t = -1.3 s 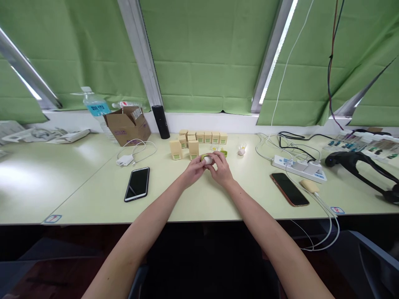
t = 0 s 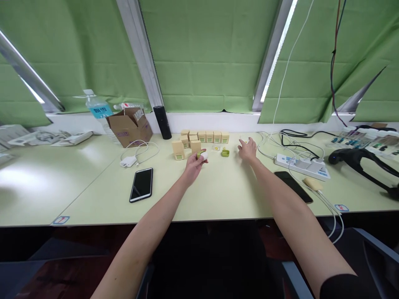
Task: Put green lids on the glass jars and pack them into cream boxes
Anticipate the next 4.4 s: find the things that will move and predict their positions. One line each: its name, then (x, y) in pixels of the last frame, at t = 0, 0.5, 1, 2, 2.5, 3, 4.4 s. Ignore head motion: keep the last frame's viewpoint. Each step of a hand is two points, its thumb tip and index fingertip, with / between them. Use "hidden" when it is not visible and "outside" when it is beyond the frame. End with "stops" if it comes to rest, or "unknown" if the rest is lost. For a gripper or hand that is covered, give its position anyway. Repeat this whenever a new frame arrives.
green lid: (201, 155) (200, 155) (204, 156) (210, 160) (213, 158) (212, 158) (210, 166)
small glass jar: hidden (221, 157) (218, 162) (217, 164) (215, 163) (213, 163) (210, 170)
left hand: (204, 156)/(205, 153) (203, 155)/(203, 150) (211, 163)/(206, 151) (215, 168)/(212, 156) (215, 165)/(210, 153) (214, 163)/(208, 158) (206, 162)/(206, 157)
right hand: (241, 146)/(240, 141) (220, 158)/(219, 154) (213, 167)/(217, 154) (210, 168)/(214, 160) (210, 166)/(217, 158) (213, 165)/(215, 156) (229, 155)/(227, 154)

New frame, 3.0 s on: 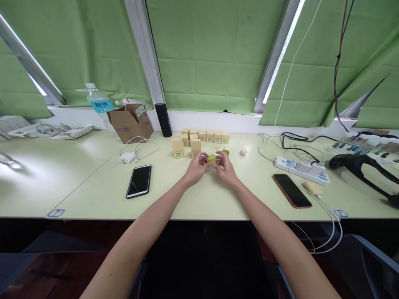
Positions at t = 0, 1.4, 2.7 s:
small glass jar: (212, 162) (209, 170) (209, 170)
green lid: (226, 152) (224, 154) (207, 157)
left hand: (213, 163)/(208, 157) (205, 162)/(205, 156) (205, 160)/(210, 152)
right hand: (212, 165)/(215, 156) (228, 156)/(226, 154) (209, 162)/(206, 162)

